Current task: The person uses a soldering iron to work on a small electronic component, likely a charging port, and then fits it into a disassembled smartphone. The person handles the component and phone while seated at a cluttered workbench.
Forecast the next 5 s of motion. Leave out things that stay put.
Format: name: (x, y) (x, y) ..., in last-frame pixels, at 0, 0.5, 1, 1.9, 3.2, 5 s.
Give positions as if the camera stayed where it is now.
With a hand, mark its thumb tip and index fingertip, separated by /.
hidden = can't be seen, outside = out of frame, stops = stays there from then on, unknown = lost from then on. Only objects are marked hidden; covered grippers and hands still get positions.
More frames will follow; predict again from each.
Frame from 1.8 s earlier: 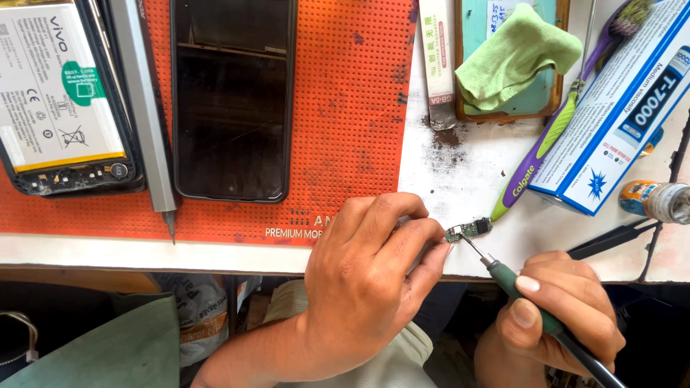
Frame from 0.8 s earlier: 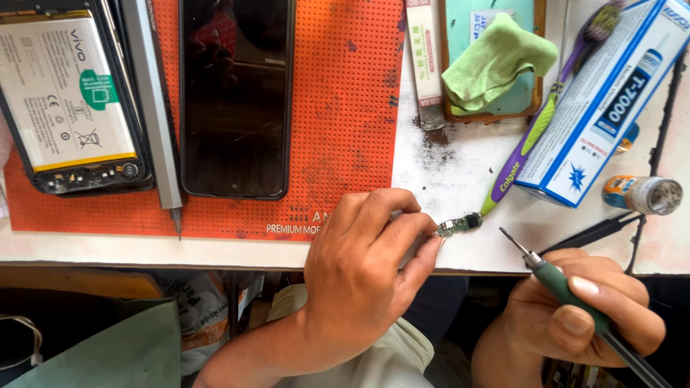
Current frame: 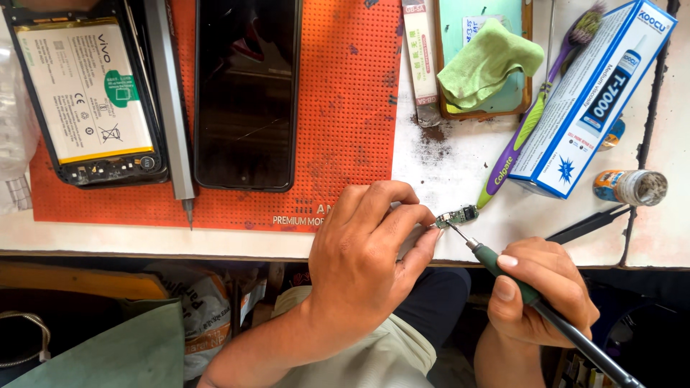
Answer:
green-handled soldering iron: (517, 285) (557, 298) (527, 290) (504, 276) outside hidden
small charging port circuit board: (457, 217) (456, 219) (462, 229) (459, 236) (399, 99) (399, 99)
left hand: (431, 233)/(425, 222) (432, 234)/(424, 224) (443, 251)/(429, 233) (424, 238)/(457, 228) (443, 245)/(448, 232) (572, 232)/(607, 218)
right hand: (501, 274)/(519, 257) (553, 307)/(573, 283) (498, 269)/(513, 264) (452, 258)/(492, 250) outside/(571, 378) unknown

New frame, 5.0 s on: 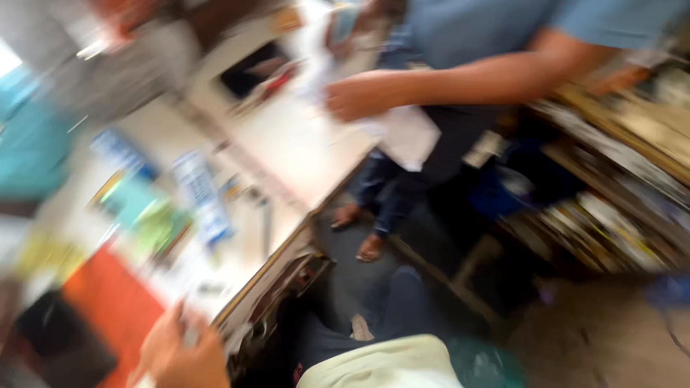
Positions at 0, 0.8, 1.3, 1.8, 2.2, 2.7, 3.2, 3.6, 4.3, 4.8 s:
green-handled soldering iron: hidden outside outside outside outside (261, 387) outside outside outside outside
red solder wire spool: hidden outside outside outside (610, 177) outside outside outside outside outside

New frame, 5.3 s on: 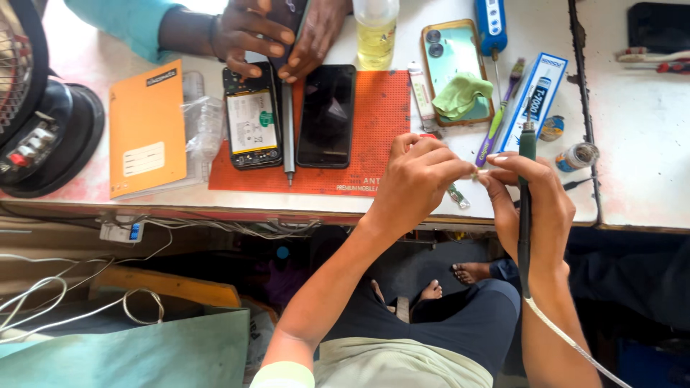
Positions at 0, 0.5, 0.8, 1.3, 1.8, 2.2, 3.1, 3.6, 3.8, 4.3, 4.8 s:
green-handled soldering iron: (526, 178) (526, 183) (550, 203) (529, 204) (538, 207) (541, 217) (537, 220) (533, 221) (536, 222) (538, 215) (542, 214)
left hand: (461, 175)/(471, 170) (459, 184)/(464, 174) (451, 182)/(448, 173) (447, 178)/(446, 168) (450, 181)/(449, 171) (456, 187)/(455, 177) (453, 188)/(452, 180) (451, 189)/(451, 182) (450, 188)/(449, 180) (452, 190)/(450, 182) (453, 193)/(453, 184)
right hand: (485, 177)/(504, 162) (482, 183)/(501, 165) (520, 189)/(533, 170) (511, 195)/(529, 186) (525, 196)/(533, 195) (526, 209)/(537, 202) (523, 216)/(533, 205) (522, 218)/(531, 206) (527, 218)/(534, 208) (534, 211)/(534, 204) (546, 212)/(535, 204)

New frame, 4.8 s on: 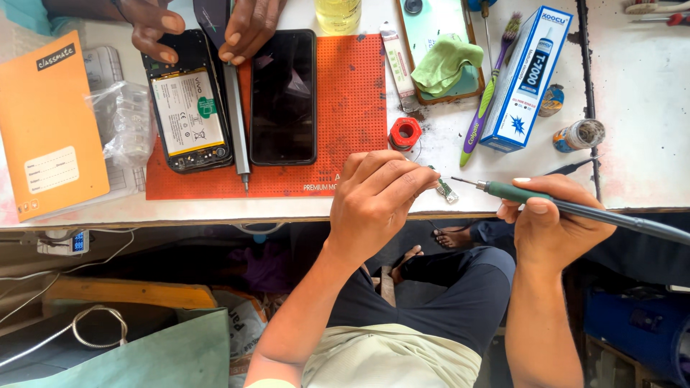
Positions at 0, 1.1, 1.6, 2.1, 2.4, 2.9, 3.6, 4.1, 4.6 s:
green-handled soldering iron: (533, 199) (531, 210) (524, 215) (530, 214) (530, 210) (519, 206) stops
left hand: (432, 183)/(430, 174) (419, 174)/(422, 171) (420, 179)/(414, 179) (428, 180)/(427, 176) (433, 172)/(437, 162) (437, 167)/(441, 151) (433, 168)/(438, 154) stops
right hand: (539, 201)/(523, 184) (524, 204)/(531, 192) (509, 209)/(516, 193) (519, 209)/(525, 195) (519, 206)/(523, 190) (509, 202)/(513, 187) stops

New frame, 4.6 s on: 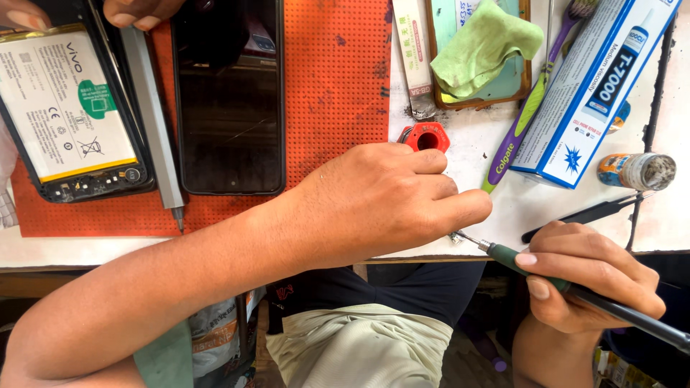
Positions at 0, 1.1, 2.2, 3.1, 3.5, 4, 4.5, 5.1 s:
green-handled soldering iron: (546, 275) (550, 275) (544, 277) (562, 265) (567, 262) (577, 252) stops
right hand: (534, 263)/(544, 245) (535, 264)/(546, 247) (528, 265)/(538, 245) (551, 259)/(558, 234) (563, 256)/(556, 230) (593, 249)/(556, 227) (595, 256)/(556, 229) (600, 257)/(558, 229)

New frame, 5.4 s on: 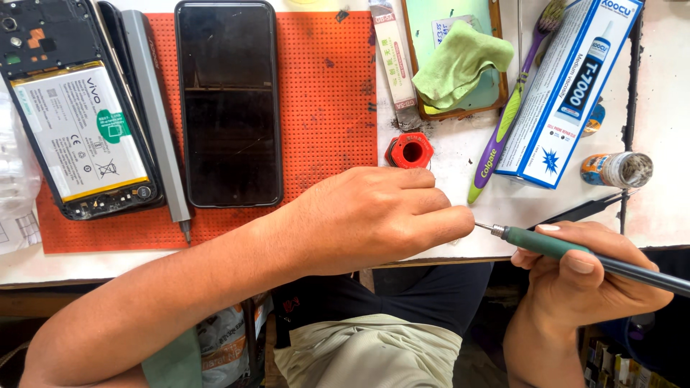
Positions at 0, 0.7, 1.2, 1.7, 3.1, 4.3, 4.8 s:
green-handled soldering iron: (567, 252) (567, 254) (568, 252) (569, 255) (550, 272) (525, 280) (529, 279)
left hand: (438, 236)/(450, 220) (439, 233)/(451, 219) (439, 235)/(451, 222) (439, 234)/(450, 222) (433, 240)/(442, 226) (438, 240)/(439, 228) (436, 243)/(434, 231)
right hand: (582, 249)/(550, 231) (585, 254)/(549, 231) (586, 250)/(550, 233) (584, 255)/(550, 232) (530, 258)/(546, 237) (507, 269)/(519, 256) (514, 272)/(527, 256)

